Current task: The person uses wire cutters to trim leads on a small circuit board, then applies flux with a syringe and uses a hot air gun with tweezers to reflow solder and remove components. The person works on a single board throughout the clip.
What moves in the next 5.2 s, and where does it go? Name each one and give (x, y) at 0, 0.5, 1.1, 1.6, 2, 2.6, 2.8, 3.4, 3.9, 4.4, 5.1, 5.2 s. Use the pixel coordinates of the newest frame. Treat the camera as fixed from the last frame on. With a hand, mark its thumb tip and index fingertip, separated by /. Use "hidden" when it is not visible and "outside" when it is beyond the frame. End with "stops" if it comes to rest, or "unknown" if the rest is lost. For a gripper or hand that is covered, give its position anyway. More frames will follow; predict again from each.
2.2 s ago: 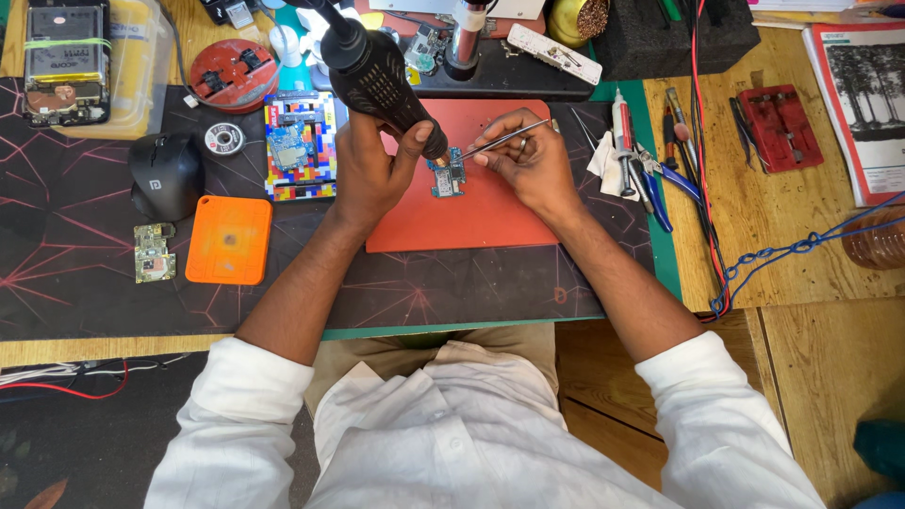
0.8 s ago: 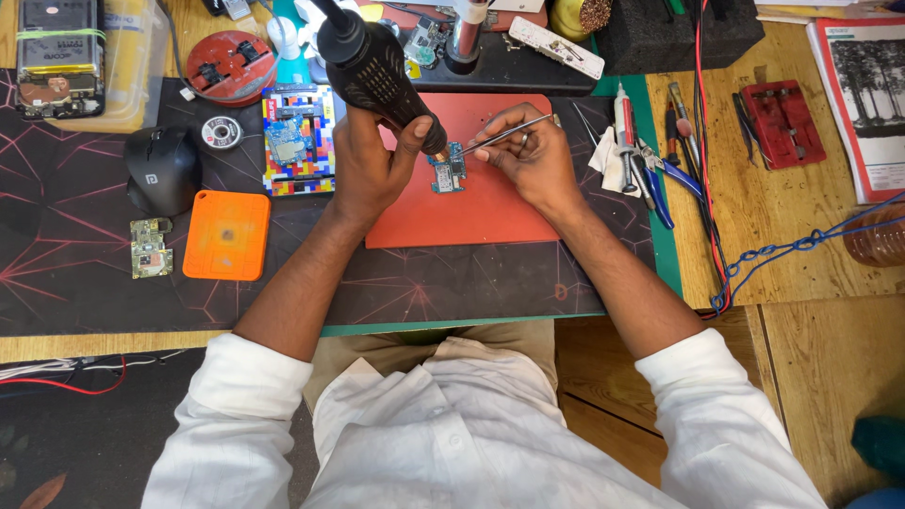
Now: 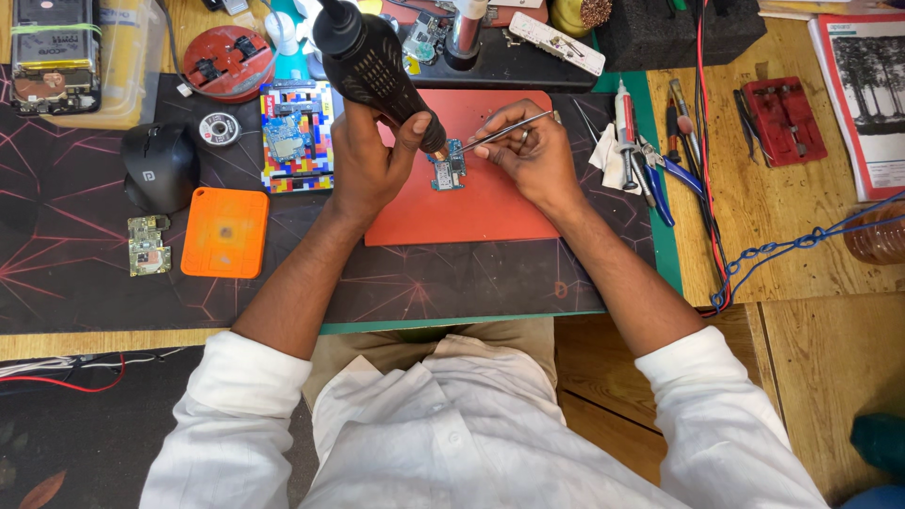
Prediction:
black hot air gun: (373, 71) (372, 72) (374, 73) (372, 75) (369, 73) (369, 74) (365, 73) (361, 75) (361, 80) (365, 84) (368, 91) (370, 91)
metal tweezers: (506, 130) (506, 130) (505, 132) (507, 133) (507, 133) (506, 133) (506, 135) (510, 135) (548, 110) (546, 113) (539, 120) (520, 131)
right hand: (482, 150)/(493, 128) (480, 150)/(493, 128) (481, 151)/(492, 129) (481, 151)/(493, 130) (480, 152)/(493, 131) (481, 153)/(493, 133) (481, 154)/(492, 133) (486, 151)/(498, 130) (524, 121)/(544, 99) (523, 125)/(541, 104) (512, 134)/(533, 109) (496, 149)/(513, 122)

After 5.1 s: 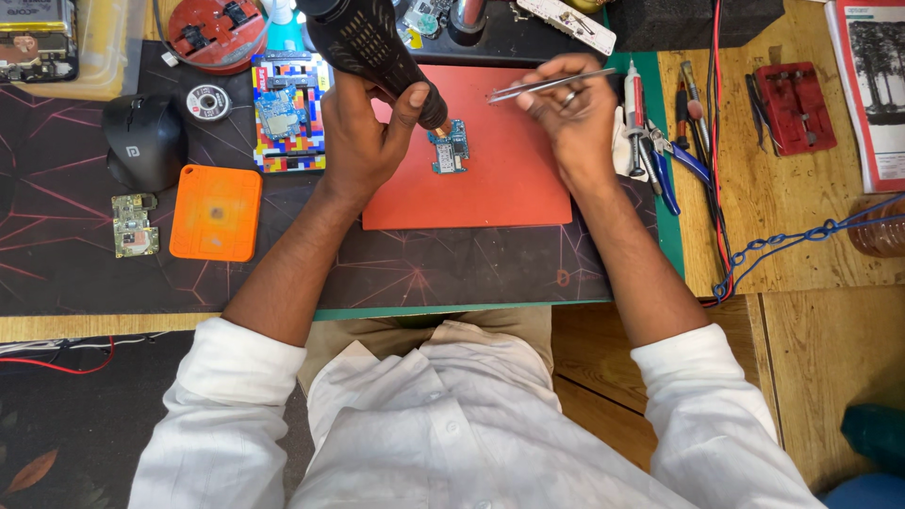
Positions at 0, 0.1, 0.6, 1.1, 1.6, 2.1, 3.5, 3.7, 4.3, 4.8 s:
black hot air gun: (365, 44) (367, 43) (368, 47) (369, 50) (372, 54) (374, 59) (376, 70) (375, 70) (384, 75) (388, 79)
metal tweezers: (553, 83) (531, 95) (523, 102) (521, 105) (520, 106) (519, 108) (550, 90) (560, 85) (551, 90) (550, 90)
right hand: (522, 98)/(547, 70) (504, 114)/(524, 85) (497, 120)/(514, 92) (496, 121)/(512, 95) (496, 123)/(511, 96) (495, 124)/(510, 100) (520, 105)/(543, 80) (532, 98)/(556, 75) (527, 102)/(547, 80) (524, 103)/(545, 79)

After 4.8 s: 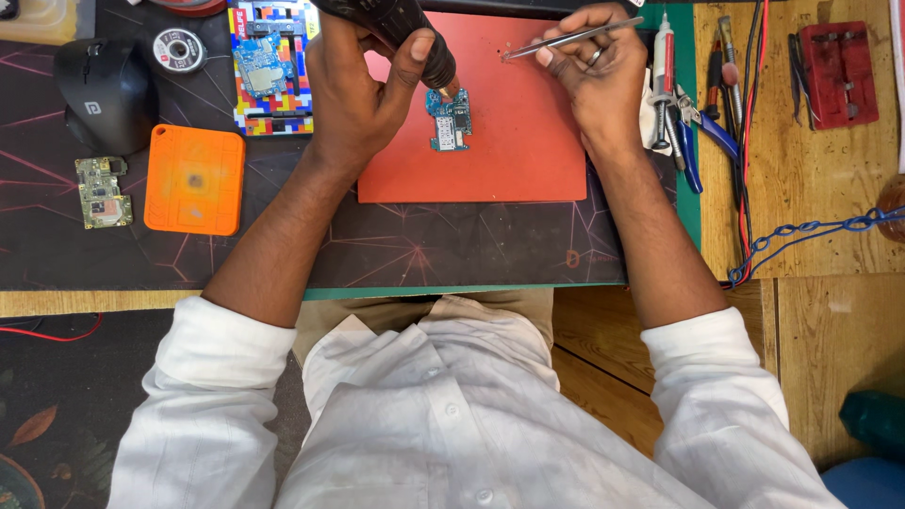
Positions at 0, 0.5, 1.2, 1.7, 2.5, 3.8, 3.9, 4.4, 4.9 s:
black hot air gun: (387, 18) (392, 23) (399, 29) (407, 37) (421, 56) (427, 62) stops
metal tweezers: (573, 38) (541, 63) (535, 72) (532, 76) (533, 77) (558, 52) (558, 54) (562, 52) (547, 67)
left hand: (428, 40)/(391, 13) (428, 40)/(391, 16) (425, 38)/(385, 17) (429, 43)/(394, 21) (426, 47)/(399, 30) (418, 52)/(399, 33) stops
right hand: (542, 53)/(568, 25) (509, 84)/(532, 52) (507, 91)/(527, 63) (506, 92)/(526, 66) (504, 94)/(524, 66) (532, 68)/(556, 42) (532, 68)/(556, 42) (538, 67)/(569, 37) (514, 89)/(539, 55)

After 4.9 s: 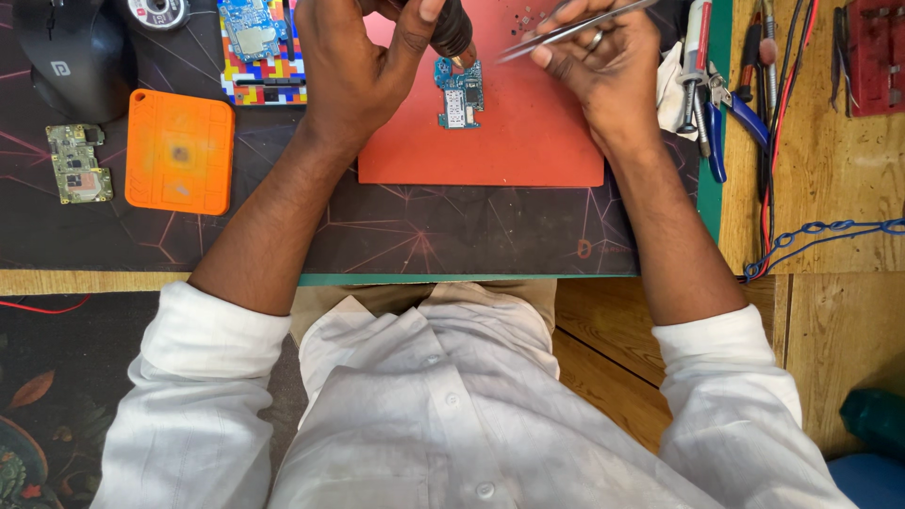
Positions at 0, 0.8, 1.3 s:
metal tweezers: (577, 28) (561, 73) (559, 79)
left hand: (438, 1)/outside (442, 20)/outside (446, 15)/(421, 3)
right hand: (537, 52)/(569, 14) (525, 92)/(553, 59) (524, 97)/(549, 67)

